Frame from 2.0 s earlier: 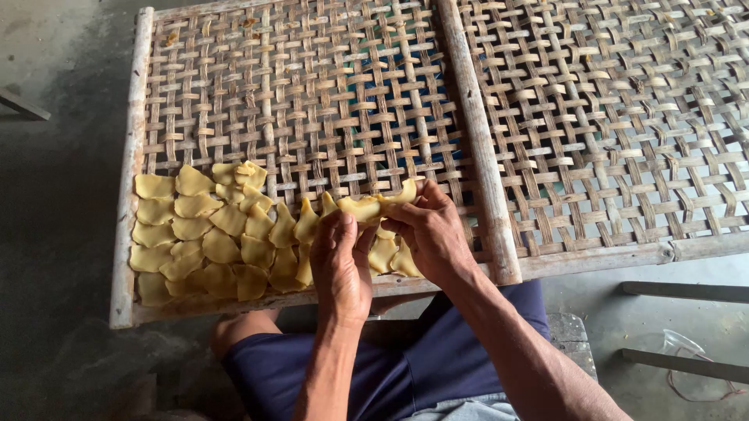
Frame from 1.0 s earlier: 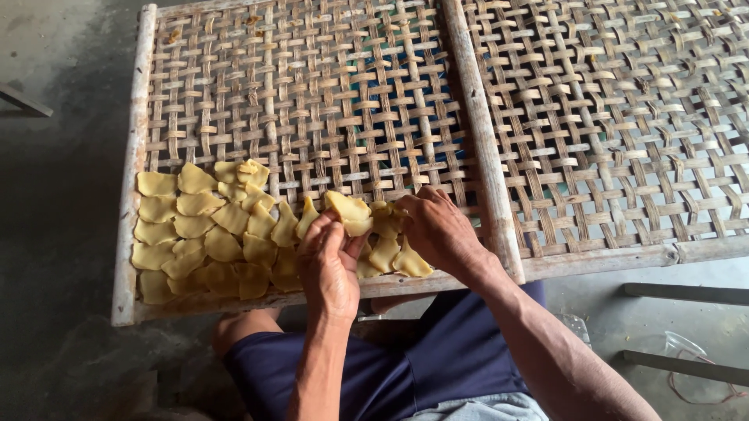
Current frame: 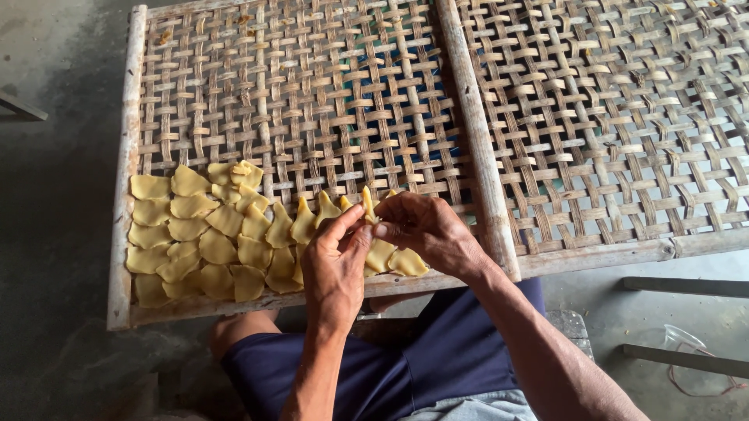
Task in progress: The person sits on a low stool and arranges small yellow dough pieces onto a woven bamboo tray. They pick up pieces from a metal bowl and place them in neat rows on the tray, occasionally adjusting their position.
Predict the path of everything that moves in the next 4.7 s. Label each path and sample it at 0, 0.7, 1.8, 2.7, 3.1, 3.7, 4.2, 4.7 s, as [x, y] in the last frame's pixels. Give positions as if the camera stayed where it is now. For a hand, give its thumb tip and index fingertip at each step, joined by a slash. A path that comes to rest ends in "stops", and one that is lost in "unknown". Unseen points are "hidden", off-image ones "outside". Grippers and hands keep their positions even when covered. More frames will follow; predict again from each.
small stack of yellow dough slices: [369, 207] [372, 208] [379, 207] [379, 212] [382, 219] [357, 216] [375, 218] [397, 214]
thin yellow dough slice: hidden hidden hidden [402, 217] [420, 209] [407, 220] [409, 213] [409, 213]
left hand: [373, 228]/[364, 202] [369, 229]/[364, 205] [374, 225]/[371, 203] [370, 217]/[375, 206] [373, 222]/[380, 215] [348, 220]/[349, 207] [365, 229]/[365, 206] [391, 229]/[391, 210]
right hand: [379, 233]/[372, 217] [383, 227]/[378, 220] [384, 231]/[381, 221] [420, 202]/[407, 211] [420, 207]/[424, 205] [410, 217]/[405, 211] [421, 205]/[425, 180] [405, 227]/[399, 222]

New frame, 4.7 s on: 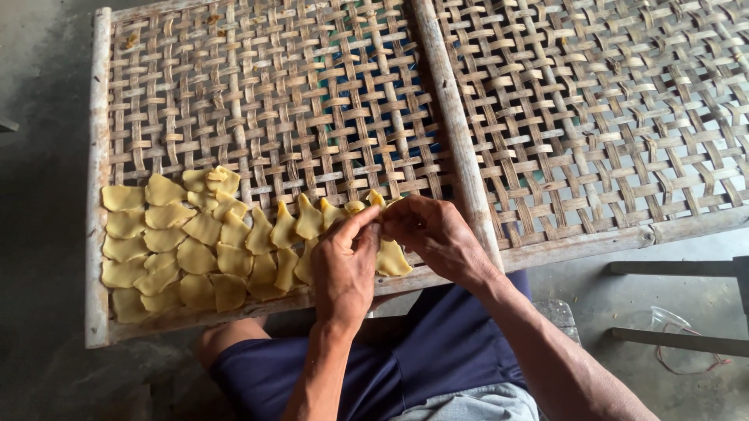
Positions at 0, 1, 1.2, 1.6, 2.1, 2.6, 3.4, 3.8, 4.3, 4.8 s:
small stack of yellow dough slices: [380, 214] [394, 213] [397, 213] [389, 217] [355, 229] [371, 231] [398, 234] stops
thin yellow dough slice: hidden hidden hidden [407, 226] [411, 248] [411, 259] stops
left hand: [375, 229]/[375, 210] [376, 217]/[383, 206] [396, 221]/[393, 213] [390, 225]/[393, 221] [350, 221]/[352, 216] [390, 225]/[384, 221] [386, 254]/[385, 224] [281, 286]/[265, 271] outside outside
right hand: [389, 227]/[384, 222] [409, 211]/[397, 218] [405, 220]/[401, 222] [422, 218]/[413, 220] [419, 242]/[409, 241] [429, 252]/[425, 258] [418, 240]/[417, 231] [401, 244]/[408, 239] [280, 357]/[280, 340] outside

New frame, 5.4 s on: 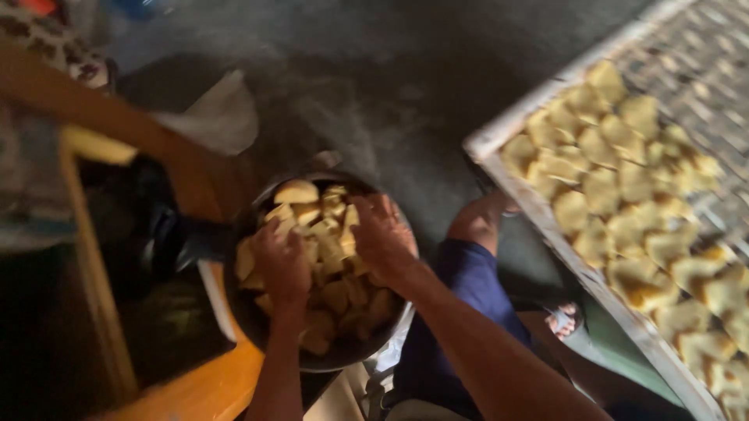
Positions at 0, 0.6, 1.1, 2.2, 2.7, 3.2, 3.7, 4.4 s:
large bunch of yellow dough slices: hidden hidden hidden [293, 296] [313, 293] [325, 293] [331, 257] [353, 238]
left hand: [294, 231]/[277, 219] [272, 238]/[258, 227] [284, 266]/[266, 247] [297, 303]/[279, 293] [324, 298]/[293, 293] [332, 300]/[314, 281] [332, 259]/[321, 250] [344, 230]/[349, 224]
right hand: [354, 233]/[353, 209] [321, 219]/[317, 182] [316, 228]/[314, 206] [359, 331]/[355, 314] [336, 355]/[347, 326] [327, 327]/[319, 304] [352, 253]/[365, 236] [358, 241]/[370, 227]

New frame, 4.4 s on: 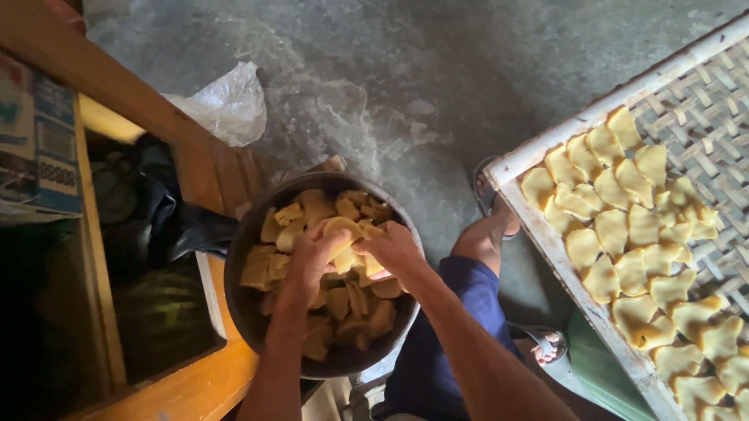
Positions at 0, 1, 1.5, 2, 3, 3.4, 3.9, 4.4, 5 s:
large bunch of yellow dough slices: [349, 242] [356, 255] [356, 277] [592, 265] outside outside outside outside outside
left hand: [343, 233]/[347, 228] [341, 256]/[347, 228] [331, 258]/[340, 235] [576, 244]/[584, 211] outside outside outside outside outside
right hand: [354, 246]/[366, 235] [364, 255]/[382, 236] [362, 273]/[369, 242] [615, 288]/[614, 225] outside outside outside outside outside

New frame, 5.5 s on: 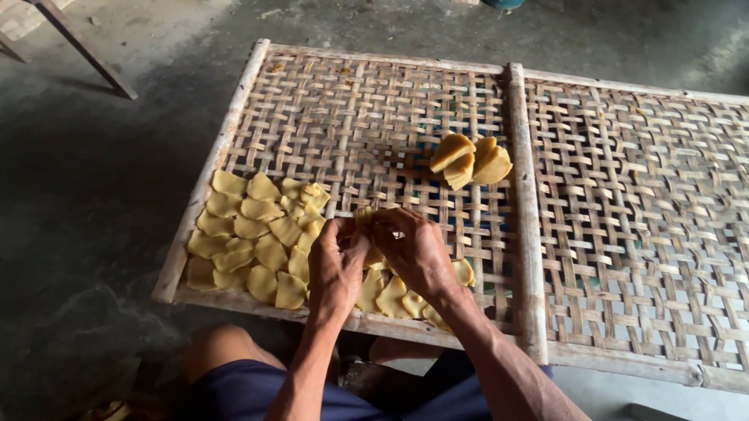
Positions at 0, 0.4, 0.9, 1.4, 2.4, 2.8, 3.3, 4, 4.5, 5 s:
small stack of yellow dough slices: [364, 223] [347, 232] [343, 220] [327, 192] [318, 210] [330, 213] [330, 212] [324, 211] [307, 211] [336, 224]
thin yellow dough slice: hidden hidden hidden [342, 183] [333, 211] hidden hidden hidden [331, 201] [331, 201]
left hand: [368, 236]/[361, 227] [344, 247]/[342, 238] [341, 230]/[337, 222] [326, 193]/[306, 185] [307, 209]/[301, 204] [324, 215]/[324, 210] [323, 214]/[325, 211] [317, 219]/[316, 213] [294, 215]/[291, 210] [334, 228]/[331, 223]
right hand: [376, 232]/[369, 218] [357, 241]/[354, 226] [351, 222]/[347, 214] [364, 183]/[355, 180] [336, 200]/[340, 192] [332, 216]/[334, 206] [337, 212]/[334, 203] [359, 198]/[349, 202] [363, 209]/[358, 205] [353, 218]/[349, 209]

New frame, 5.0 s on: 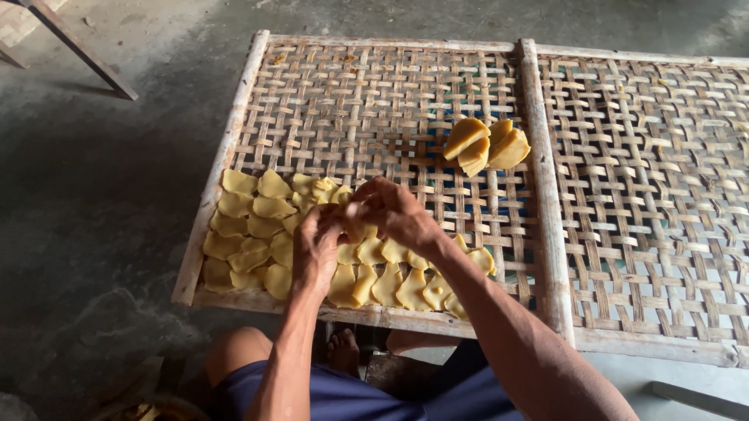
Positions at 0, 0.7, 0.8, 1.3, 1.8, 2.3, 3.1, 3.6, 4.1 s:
small stack of yellow dough slices: [346, 216] [358, 214] [359, 215] [361, 214] [363, 211] [349, 200] [352, 211] [369, 216] [382, 211]
thin yellow dough slice: hidden hidden hidden hidden hidden [383, 194] [387, 211] hidden hidden
left hand: [345, 220]/[341, 215] [352, 221]/[346, 206] [355, 223]/[346, 203] [349, 229]/[327, 203] [355, 219]/[333, 194] [344, 199]/[339, 202] [341, 215]/[323, 210] [366, 225]/[365, 217] [377, 215]/[379, 218]
right hand: [366, 210]/[360, 200] [366, 208]/[359, 197] [362, 208]/[356, 196] [369, 208]/[363, 199] [371, 203]/[366, 201] [394, 193]/[390, 192] [400, 204]/[396, 186] [379, 217]/[380, 209] [388, 205]/[386, 201]

